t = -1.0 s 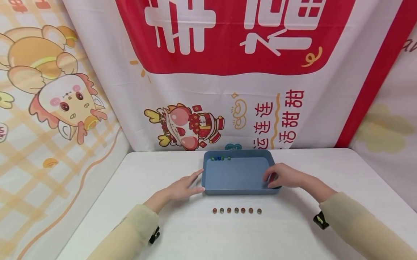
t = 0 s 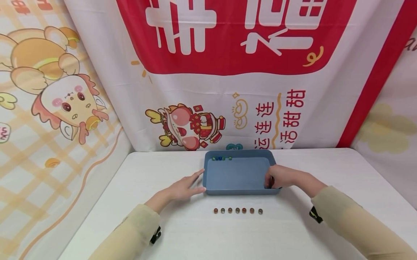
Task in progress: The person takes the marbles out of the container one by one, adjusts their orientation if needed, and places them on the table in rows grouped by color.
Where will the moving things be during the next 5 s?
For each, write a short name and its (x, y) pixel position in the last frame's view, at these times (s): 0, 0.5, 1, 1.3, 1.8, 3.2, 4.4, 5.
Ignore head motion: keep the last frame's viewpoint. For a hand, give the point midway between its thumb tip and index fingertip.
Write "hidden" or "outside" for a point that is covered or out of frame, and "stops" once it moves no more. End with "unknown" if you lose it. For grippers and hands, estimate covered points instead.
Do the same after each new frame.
green glass marble: hidden hidden hidden hidden (259, 183) (230, 208) (214, 218) (215, 220)
right hand: (266, 187) (262, 185) (261, 183) (261, 181) (255, 183) (226, 211) (208, 222) (217, 206)

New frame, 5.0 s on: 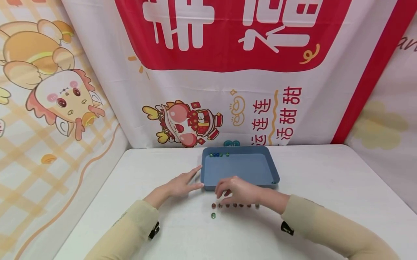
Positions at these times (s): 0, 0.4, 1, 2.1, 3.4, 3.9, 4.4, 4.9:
green glass marble: (274, 183) hidden hidden hidden (267, 169) (259, 172) (250, 180) (237, 191)
right hand: (215, 202) (237, 181) (260, 176) (266, 181) (262, 169) (255, 174) (245, 181) (232, 193)

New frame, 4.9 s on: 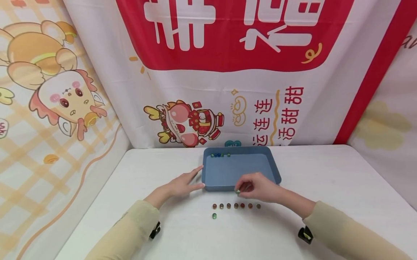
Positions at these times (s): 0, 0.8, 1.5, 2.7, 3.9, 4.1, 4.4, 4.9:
green glass marble: (238, 191) (224, 211) (222, 216) stops
right hand: (233, 193) (219, 212) (217, 216) (239, 159) (224, 159) (225, 159) (228, 160) (228, 161)

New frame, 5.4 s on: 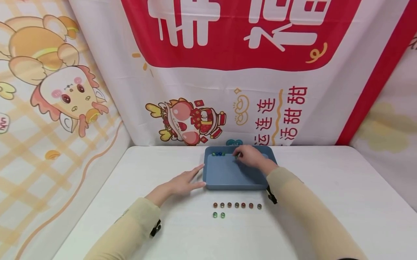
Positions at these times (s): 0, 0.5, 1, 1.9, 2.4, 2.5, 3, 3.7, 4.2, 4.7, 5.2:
green glass marble: (235, 157) (236, 162) (236, 179) (232, 210) (230, 215) stops
right hand: (232, 157) (232, 162) (231, 180) (227, 211) (227, 214) (227, 215) (226, 214) (232, 186) (230, 166) (229, 157) (222, 157)

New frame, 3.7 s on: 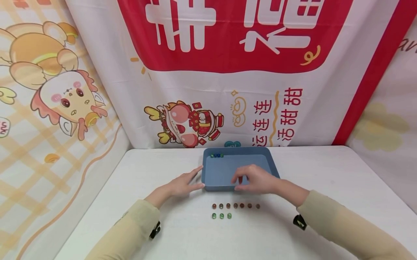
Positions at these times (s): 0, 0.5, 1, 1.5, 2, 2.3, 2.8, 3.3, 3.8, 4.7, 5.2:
green glass marble: (222, 156) (222, 156) (222, 156) (222, 156) (222, 155) (223, 157) (224, 159) (225, 161) (224, 160) (229, 158) (234, 163)
right hand: (230, 187) (228, 167) (227, 159) (221, 158) (218, 159) (219, 160) (223, 161) (223, 163) (222, 161) (225, 160) (230, 165)

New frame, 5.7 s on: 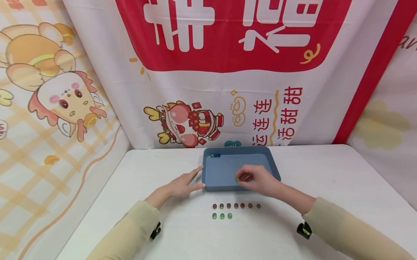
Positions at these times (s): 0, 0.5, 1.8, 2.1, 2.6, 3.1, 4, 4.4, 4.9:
green glass marble: (237, 180) (237, 203) (238, 215) stops
right hand: (233, 182) (233, 203) (234, 211) (233, 196) (229, 168) (223, 153) (210, 159) stops

